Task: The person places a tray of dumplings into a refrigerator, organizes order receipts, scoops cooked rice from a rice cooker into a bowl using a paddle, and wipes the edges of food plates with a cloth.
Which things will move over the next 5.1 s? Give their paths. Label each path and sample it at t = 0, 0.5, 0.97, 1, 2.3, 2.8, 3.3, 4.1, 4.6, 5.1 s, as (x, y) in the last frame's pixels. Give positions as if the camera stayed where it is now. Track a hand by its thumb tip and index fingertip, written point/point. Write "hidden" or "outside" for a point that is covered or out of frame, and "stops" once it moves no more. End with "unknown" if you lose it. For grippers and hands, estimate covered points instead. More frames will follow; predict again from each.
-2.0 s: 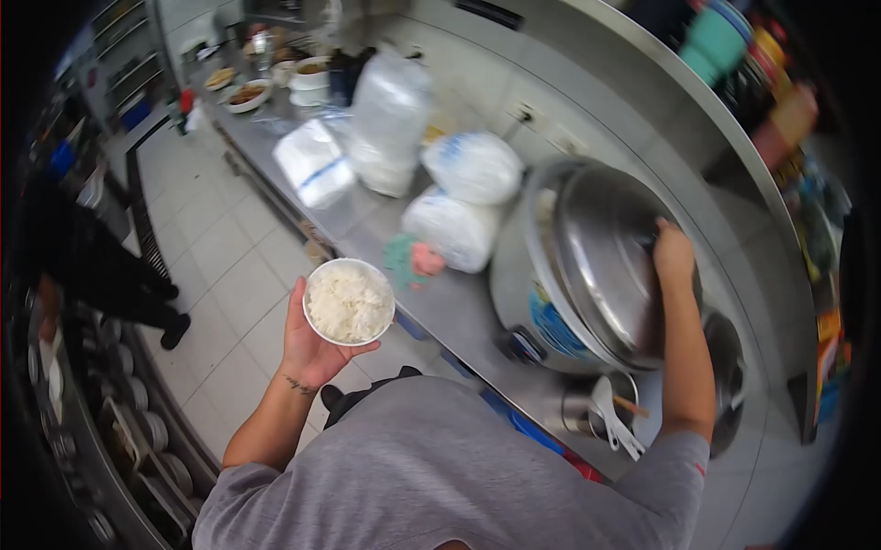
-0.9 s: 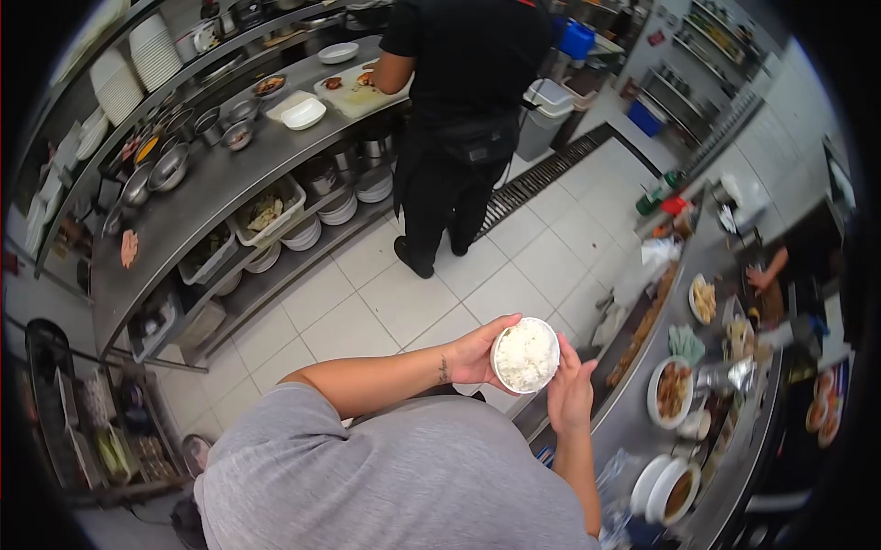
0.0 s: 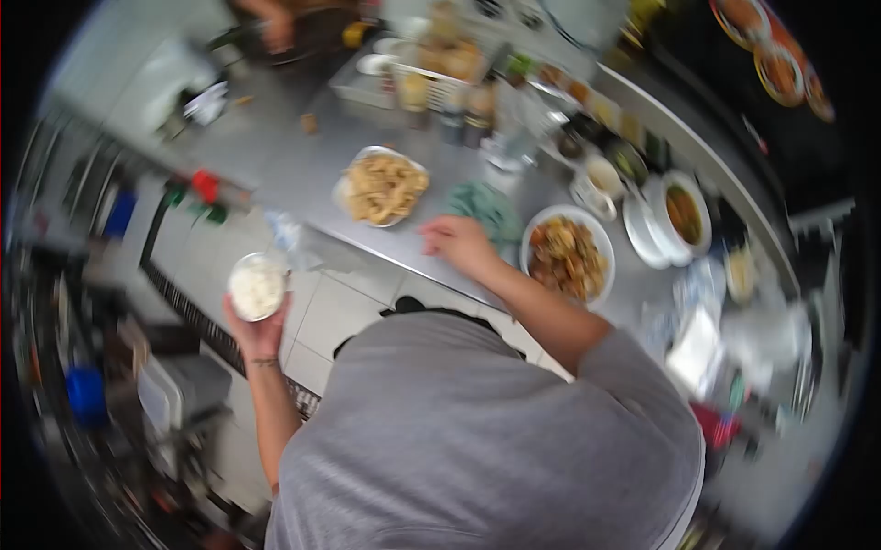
small white bowl of rice: (257, 286) (241, 139) (255, 114) stops
green wiping cloth: (483, 212) (478, 211) (469, 227) (467, 226) (648, 275) (651, 246) stops
white bowl of stir-fried clams: (567, 257) (567, 257) (567, 257) (567, 257) (566, 260) (553, 262) (550, 266) (568, 271) (612, 343) (601, 291)
left hand: (228, 293)/(252, 270) (222, 135)/(238, 134) (227, 125)/(242, 128) (226, 125)/(239, 128) (565, 211)/(566, 211) (576, 218)/(576, 217) (574, 218)/(572, 216) (563, 215)/(552, 222) (691, 241)/(703, 285) (597, 229)/(580, 227)
right hand: (433, 242)/(426, 237) (455, 239)/(473, 221) (452, 244)/(468, 243) (452, 244)/(468, 242) (622, 311)/(633, 307) (605, 242)/(605, 242) (597, 261)/(601, 259) (606, 302)/(603, 300) (735, 419)/(729, 411) (661, 323)/(643, 321)

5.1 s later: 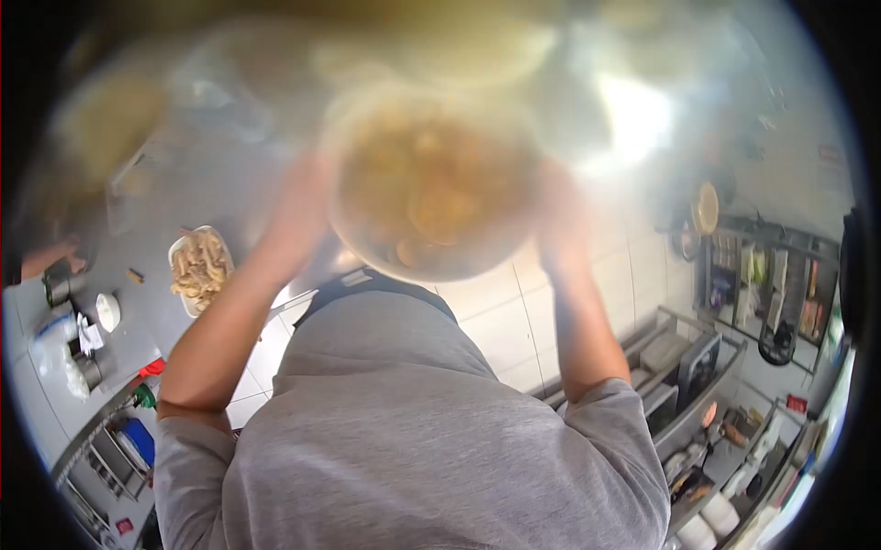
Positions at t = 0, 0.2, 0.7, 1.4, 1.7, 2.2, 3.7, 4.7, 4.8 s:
green wiping cloth: (436, 82) (436, 82) (436, 82) (391, 129) (411, 163) (422, 136) (352, 248) (411, 154) (411, 154)
white bowl of stir-fried clams: (432, 181) (372, 191) (349, 191) (354, 190) (358, 189) (356, 183) (302, 173) (295, 188) (295, 188)
left hand: (339, 143)/(342, 142) (304, 173)/(314, 175) (294, 143)/(296, 142) (306, 134)/(307, 141) (303, 137)/(305, 145) (288, 146)/(292, 149) (236, 199)/(243, 169) (143, 332)/(132, 309) (152, 350)/(140, 330)
right hand: (545, 159)/(522, 163) (441, 166)/(438, 158) (413, 120)/(419, 110) (389, 145)/(397, 130) (413, 166)/(422, 155) (406, 120)/(413, 101) (344, 229)/(355, 207) (180, 39)/(184, 32) (179, 48)/(179, 41)

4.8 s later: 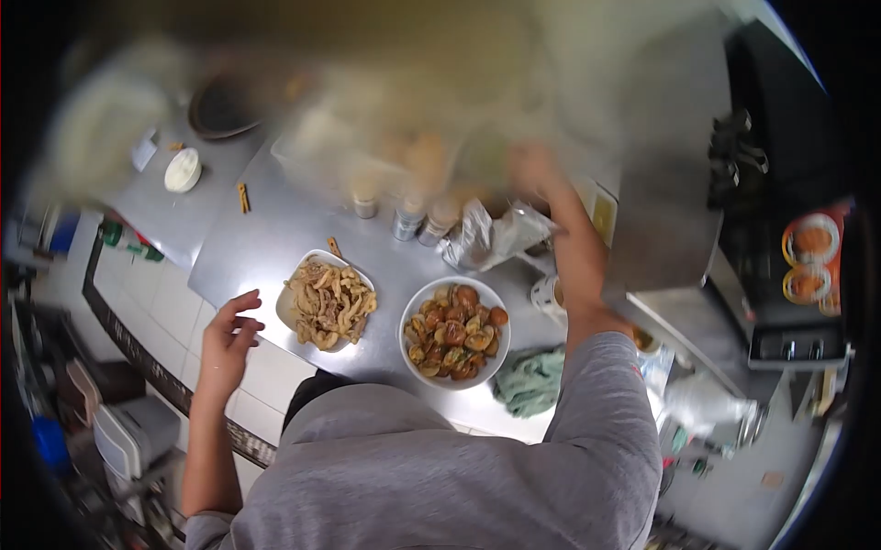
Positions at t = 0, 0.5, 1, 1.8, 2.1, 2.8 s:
left hand: (253, 324)/(256, 294) (247, 324)/(247, 298) (239, 329)/(243, 303) (198, 345)/(211, 326) (189, 364)/(198, 347) (304, 429)/(302, 416)
right hand: (502, 149)/(502, 137) (487, 131)/(492, 118) (544, 150)/(540, 145) (477, 338)/(475, 325) (483, 355)/(476, 333) (486, 345)/(480, 339)

